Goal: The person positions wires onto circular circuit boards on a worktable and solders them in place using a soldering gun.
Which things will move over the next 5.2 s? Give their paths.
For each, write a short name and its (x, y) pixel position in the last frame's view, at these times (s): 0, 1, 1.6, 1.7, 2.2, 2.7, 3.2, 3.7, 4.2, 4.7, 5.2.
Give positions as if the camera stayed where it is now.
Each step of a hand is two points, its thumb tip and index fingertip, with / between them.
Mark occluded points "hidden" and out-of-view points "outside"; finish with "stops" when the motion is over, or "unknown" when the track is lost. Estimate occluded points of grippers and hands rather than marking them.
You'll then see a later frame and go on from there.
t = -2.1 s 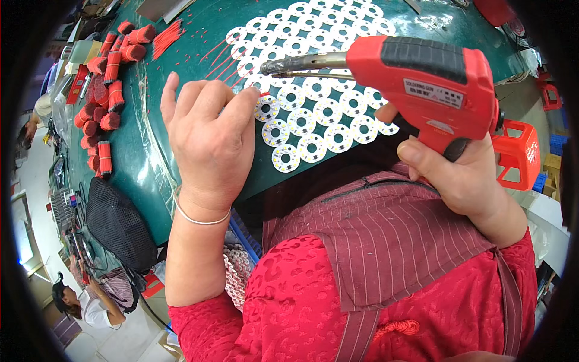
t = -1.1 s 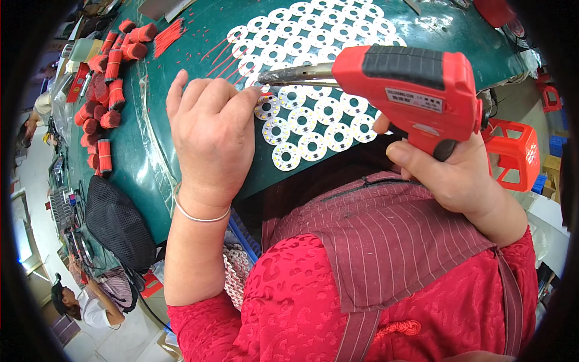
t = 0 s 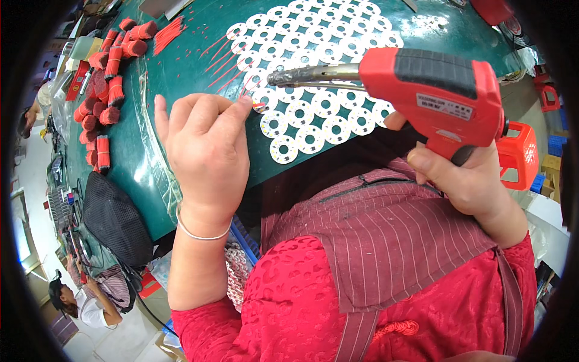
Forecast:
red soldering gun: (432, 98) (423, 102) (414, 104) (411, 106) (422, 102) (425, 105) (437, 107) (433, 112) (427, 117) (424, 119) (434, 115)
small bunch of red wires: (257, 105) (260, 102) (261, 106) (263, 105) (261, 106) (261, 105) (268, 107) stops
left hand: (241, 113)/(247, 107) (249, 108)/(249, 104) (248, 110)/(250, 106) (249, 109)/(251, 106) (247, 115)/(252, 108) (247, 112)/(251, 104) (251, 120)/(259, 113) stops
right hand: (413, 156)/(406, 116) (404, 161)/(394, 110) (396, 166)/(388, 121) (394, 167)/(388, 123) (398, 160)/(392, 120) (402, 161)/(395, 119) (415, 160)/(405, 113) (414, 161)/(407, 117) (407, 172)/(398, 127) (408, 171)/(400, 131) (413, 169)/(404, 121)

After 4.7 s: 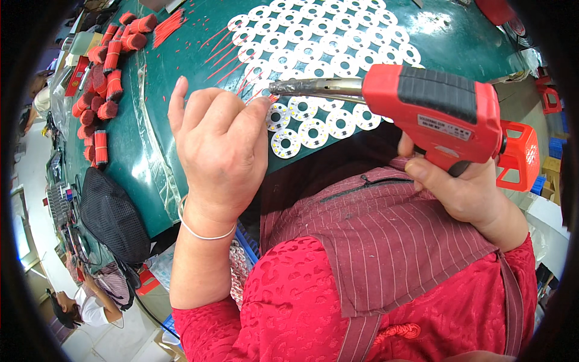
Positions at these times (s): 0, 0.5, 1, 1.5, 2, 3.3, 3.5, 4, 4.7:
red soldering gun: (432, 115) (444, 110) (456, 112) (445, 129) (442, 133) (457, 132) (458, 140) (451, 144) (451, 142)
small bunch of red wires: (272, 100) (271, 100) (269, 104) (272, 119) (272, 118) (272, 121) (276, 121) (281, 123) hidden
left hand: (259, 110)/(265, 104) (256, 111)/(265, 104) (257, 107)/(258, 104) (261, 133)/(264, 134) (258, 133)/(265, 129) (257, 131)/(263, 125) (264, 137)/(271, 130) (266, 135)/(275, 129) (267, 136)/(272, 135)
right hand: (415, 168)/(408, 126) (421, 166)/(412, 116) (431, 169)/(428, 118) (420, 180)/(414, 126) (419, 181)/(413, 137) (427, 183)/(421, 134) (430, 190)/(426, 136) (424, 194)/(422, 146) (426, 186)/(420, 142)

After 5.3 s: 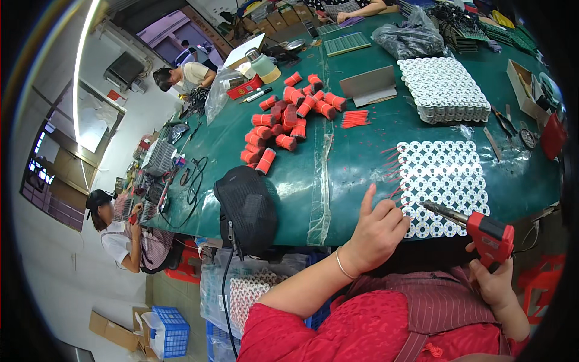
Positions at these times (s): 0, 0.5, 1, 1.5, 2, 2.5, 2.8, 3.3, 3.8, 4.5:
red soldering gun: (489, 238) (480, 244) (490, 253) (486, 259) (479, 258) (480, 258) (483, 259) (490, 253) (495, 246) (497, 239)
left hand: (402, 225)/(406, 220) (394, 228)/(396, 228) (395, 233)/(404, 230) (391, 236)/(399, 232) (392, 234)/(401, 233) (392, 234)/(399, 232) (391, 234)/(400, 232) (398, 237)/(403, 233) (360, 136)/(359, 134) (358, 125)/(356, 125)
right hand: (473, 265)/(478, 237) (463, 271)/(468, 244) (472, 279)/(478, 248) (466, 286)/(472, 271) (463, 286)/(469, 255) (462, 285)/(467, 261) (465, 284)/(468, 261) (470, 278)/(473, 251) (477, 269)/(482, 243) (478, 262)/(487, 234)

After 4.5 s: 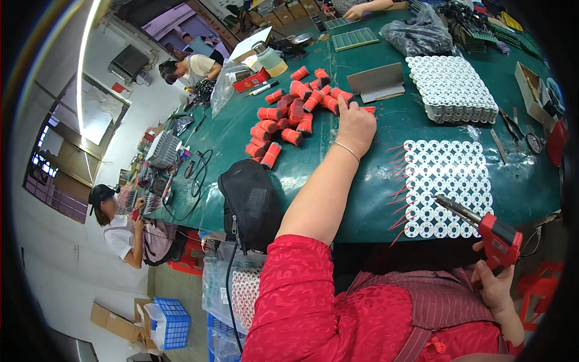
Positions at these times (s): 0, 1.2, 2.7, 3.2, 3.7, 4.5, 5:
red soldering gun: (499, 241) (502, 246) (487, 263) (487, 262) (492, 260) (517, 232) (526, 195)
single red wire: (369, 110) (419, 178) hidden (413, 230) (413, 230) (400, 243) (400, 243)
left hand: (365, 120)/(363, 120) (411, 181)/(416, 182) unknown
right hand: (480, 263)/(490, 235) (483, 269)/(491, 241) (470, 287)/(474, 264) (468, 289)/(472, 268) (472, 286)/(476, 264) (496, 254)/(500, 232) (517, 210)/(513, 192)

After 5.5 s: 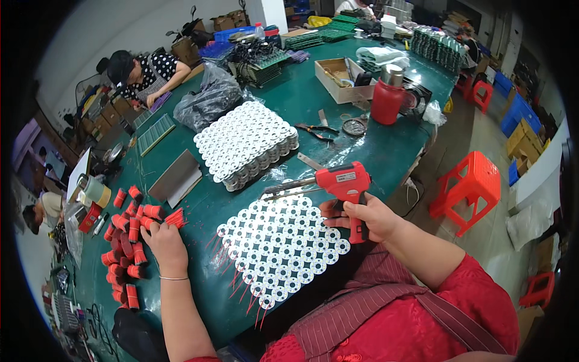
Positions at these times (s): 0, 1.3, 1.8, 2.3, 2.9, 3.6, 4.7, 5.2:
red soldering gun: (344, 182) (332, 174) (339, 180) (332, 188) (293, 174) (266, 197) (283, 206) (285, 213)
bunch of red wires: (172, 220) (162, 217) (204, 223) (242, 245) (282, 245) (285, 252) (276, 254) (278, 257)
left hand: (172, 231)/(172, 232) (161, 229)/(164, 221) (200, 231)/(201, 226) (234, 249)/(236, 246) (273, 252)/(282, 247) (279, 260)/(287, 253) (276, 258)/(279, 252) (283, 261)/(281, 252)
right hand: (343, 205)/(329, 194) (331, 192)/(321, 187) (341, 198)/(327, 186) (338, 204)/(321, 194) (293, 204)/(292, 200) (266, 229)/(268, 217) (281, 250)/(279, 232) (285, 253)/(278, 238)

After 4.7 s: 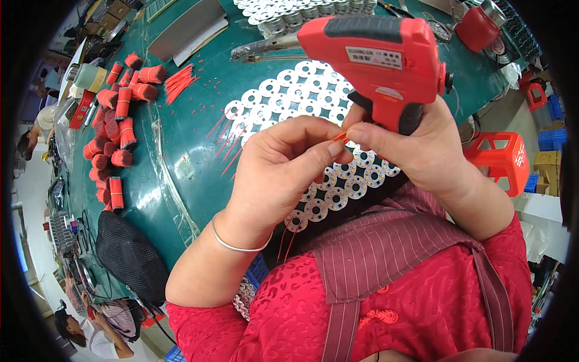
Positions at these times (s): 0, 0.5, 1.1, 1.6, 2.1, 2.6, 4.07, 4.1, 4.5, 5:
red soldering gun: (378, 65) (380, 76) (407, 64) (365, 63) (349, 77) (346, 81) (368, 78) (368, 79) (361, 80) (357, 86)
bunch of red wires: (340, 138) (342, 143) (246, 99) (248, 104) (248, 104) (247, 106) (255, 106) stops
left hand: (339, 145)/(343, 136) (344, 152)/(342, 137) (236, 106)/(236, 100) (234, 112)/(240, 103) (233, 117)/(238, 110) (236, 113)/(239, 107) (243, 115)/(247, 107) stops
right hand: (355, 134)/(355, 104) (360, 140)/(356, 113) (394, 116)/(386, 99) (363, 118)/(357, 91) (346, 130)/(338, 97) (344, 134)/(336, 102) (363, 131)/(354, 101) (363, 132)/(354, 103) (356, 133)/(349, 102) (354, 140)/(349, 111)

